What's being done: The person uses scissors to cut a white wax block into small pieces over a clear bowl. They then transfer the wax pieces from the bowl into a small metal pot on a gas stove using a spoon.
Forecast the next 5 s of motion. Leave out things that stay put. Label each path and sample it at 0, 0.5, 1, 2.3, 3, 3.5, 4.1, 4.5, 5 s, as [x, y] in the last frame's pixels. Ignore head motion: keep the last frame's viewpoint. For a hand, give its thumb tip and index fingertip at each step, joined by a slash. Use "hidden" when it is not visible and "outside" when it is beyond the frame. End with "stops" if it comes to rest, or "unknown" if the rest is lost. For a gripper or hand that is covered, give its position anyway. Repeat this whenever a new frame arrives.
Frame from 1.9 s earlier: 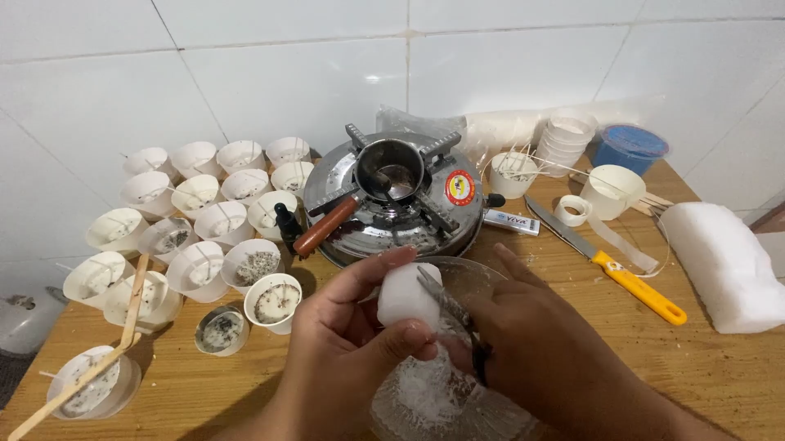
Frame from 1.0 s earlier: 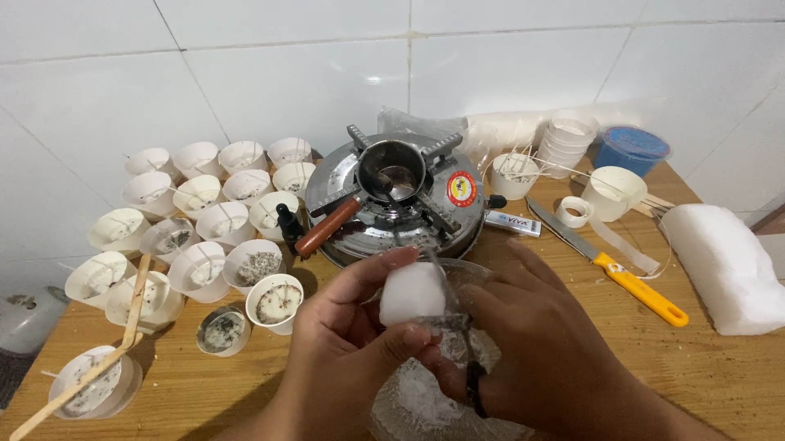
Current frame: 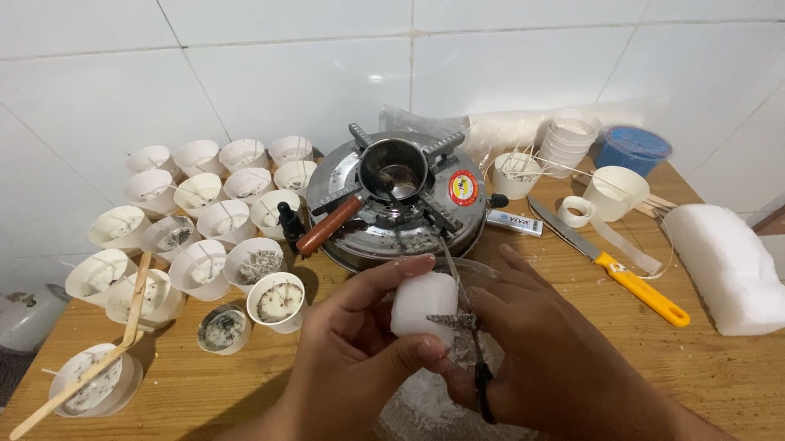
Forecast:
small white wax block: [424, 306] [421, 305] [421, 306] [423, 305] [395, 278] [390, 277] [406, 289] [405, 293] [406, 307]
black-handled scissors: [471, 325] [471, 324] [474, 317] [471, 329] [484, 299] [483, 297] [475, 299] [472, 307] [467, 322]
left hand: [440, 347]/[422, 267] [438, 343]/[423, 267] [440, 345]/[423, 266] [441, 343]/[428, 262] [366, 270]/[421, 264] [340, 267]/[422, 269] [388, 306]/[407, 240] [419, 335]/[398, 250] [429, 341]/[391, 274]
right hand: [445, 365]/[432, 308] [447, 358]/[463, 334] [468, 342]/[477, 339] [445, 365]/[470, 335] [444, 334]/[438, 295] [446, 325]/[466, 314] [437, 337]/[448, 292] [438, 351]/[443, 286] [437, 357]/[436, 295]

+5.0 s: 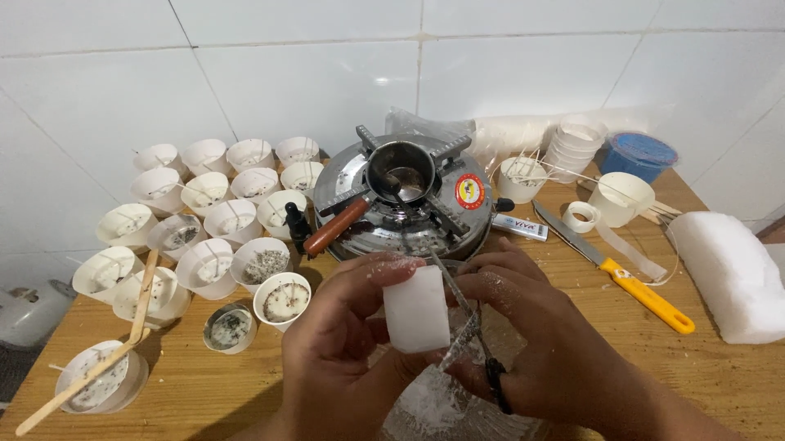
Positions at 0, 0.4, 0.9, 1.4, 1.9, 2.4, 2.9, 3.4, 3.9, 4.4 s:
small white wax block: [416, 309] [417, 295] [391, 288] [399, 312] [406, 317] [408, 317] [411, 321] [413, 323] [425, 337] [409, 311]
black-handled scissors: [475, 325] [500, 314] [485, 301] [466, 327] [473, 332] [474, 333] [475, 333] [476, 335] [478, 319] [482, 304]
left hand: [438, 343]/[402, 276] [432, 335]/[408, 257] [371, 287]/[398, 249] [361, 296]/[396, 277] [376, 308]/[403, 288] [379, 309]/[410, 288] [380, 311]/[413, 293] [382, 310]/[418, 293] [397, 318]/[433, 301] [378, 294]/[417, 281]
right hand: [444, 360]/[444, 297] [450, 352]/[458, 302] [467, 332]/[469, 281] [483, 365]/[457, 316] [468, 350]/[456, 297] [469, 349]/[461, 299] [472, 349]/[460, 293] [470, 345]/[463, 295] [476, 341]/[468, 287] [481, 331]/[463, 275]

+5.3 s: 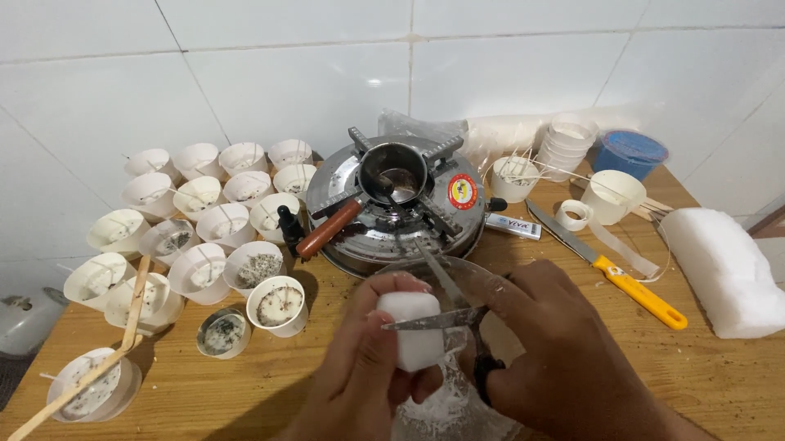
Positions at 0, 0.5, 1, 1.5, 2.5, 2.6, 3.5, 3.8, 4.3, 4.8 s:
small white wax block: [411, 331] [410, 328] [414, 334] [392, 306] [406, 323] [407, 325] [383, 301] [397, 317] stops
left hand: [380, 307]/[422, 296] [383, 308]/[417, 294] [380, 309]/[429, 299] [356, 290]/[394, 273] [370, 295]/[415, 290] [376, 298]/[416, 293] [344, 277]/[388, 270] [361, 291]/[409, 288] [363, 297]/[411, 288] [363, 295]/[415, 290]
right hand: [473, 345]/[455, 267] [476, 350]/[446, 269] [475, 340]/[451, 269] [475, 345]/[449, 286] [469, 350]/[440, 274] [467, 350]/[441, 276] [464, 353]/[444, 295] [463, 347]/[440, 283] [463, 347]/[444, 284] [466, 346]/[441, 272]

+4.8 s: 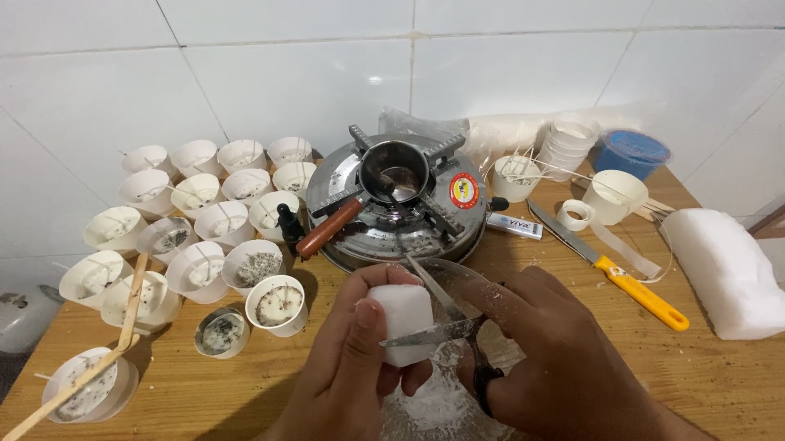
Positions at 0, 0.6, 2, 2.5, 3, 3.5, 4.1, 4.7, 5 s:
small white wax block: [402, 323] [436, 360] [409, 349] [405, 355] [401, 349] [404, 344] [401, 339] [375, 273] [372, 268]
black-handled scissors: [467, 330] [481, 285] [462, 339] [462, 337] [461, 347] [459, 348] [463, 325] [487, 308] [507, 296]
left hand: [366, 296]/[417, 291] [412, 336]/[451, 327] [396, 296]/[403, 318] [380, 292]/[404, 319] [365, 286]/[411, 320] [356, 293]/[408, 312] [346, 296]/[407, 300] [332, 257]/[392, 239] [369, 290]/[388, 239]
right hand: [468, 347]/[444, 273] [485, 325]/[475, 269] [456, 352]/[449, 309] [465, 352]/[485, 344] [447, 359]/[470, 340] [438, 371]/[463, 336] [451, 342]/[445, 306] [454, 354]/[465, 310] [463, 333]/[477, 296]

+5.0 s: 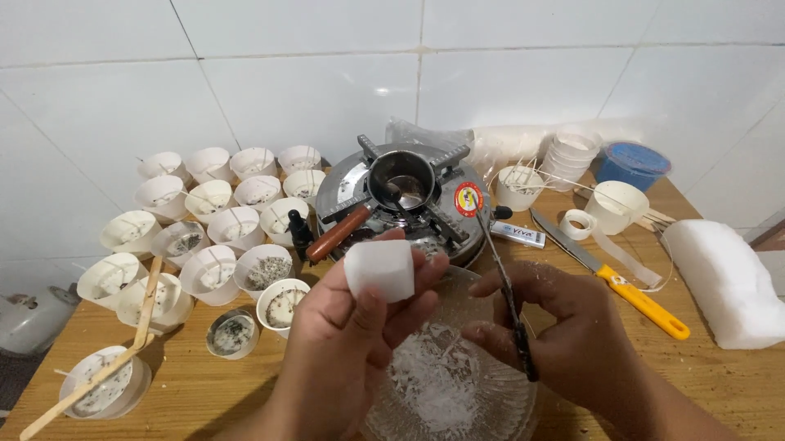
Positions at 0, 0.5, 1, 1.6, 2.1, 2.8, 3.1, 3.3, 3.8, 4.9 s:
small white wax block: [380, 271] [390, 294] [417, 313] [414, 306] [415, 305] [402, 293] [402, 294] [399, 293] [398, 288] [423, 315]
black-handled scissors: [509, 300] [484, 338] [482, 355] [476, 339] [477, 338] [489, 319] [491, 322] [505, 334] [498, 317] [483, 317]
left hand: [379, 291]/[395, 244] [397, 318]/[400, 261] [425, 339]/[405, 280] [414, 335]/[400, 273] [412, 333]/[403, 272] [387, 286]/[411, 252] [383, 301]/[403, 264] [361, 290]/[413, 240] [392, 287]/[411, 249] [396, 301]/[432, 275]
right hand: [467, 335]/[480, 300] [451, 382]/[437, 335] [450, 402]/[448, 371] [443, 369]/[420, 334] [441, 372]/[422, 312] [446, 358]/[449, 335] [447, 359]/[448, 334] [454, 375]/[453, 326] [454, 354]/[465, 315] [466, 327]/[464, 296]

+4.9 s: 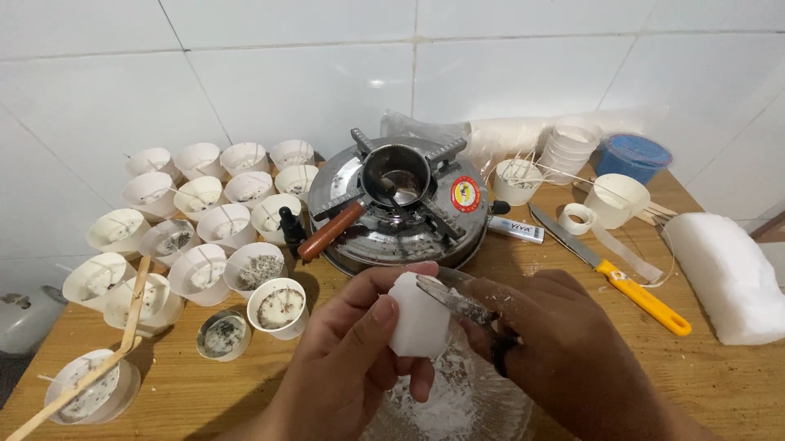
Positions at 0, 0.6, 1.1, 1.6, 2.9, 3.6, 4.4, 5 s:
small white wax block: [418, 316] [407, 324] [407, 329] [411, 332] [409, 330] [410, 330] [397, 299] [385, 285]
black-handled scissors: [481, 317] [470, 336] [469, 343] [468, 348] [468, 339] [471, 331] [506, 306] [477, 301]
left hand: [390, 303]/[428, 274] [387, 297]/[421, 294] [388, 300]/[407, 306] [392, 305]/[413, 309] [392, 299]/[416, 300] [392, 296]/[414, 303] [370, 272]/[408, 263] [364, 275]/[394, 251]
right hand: [464, 327]/[461, 295] [455, 349]/[454, 292] [459, 348]/[469, 296] [451, 354]/[469, 298] [461, 345]/[475, 303] [504, 337]/[477, 300] [459, 338]/[475, 296] [447, 347]/[471, 294]

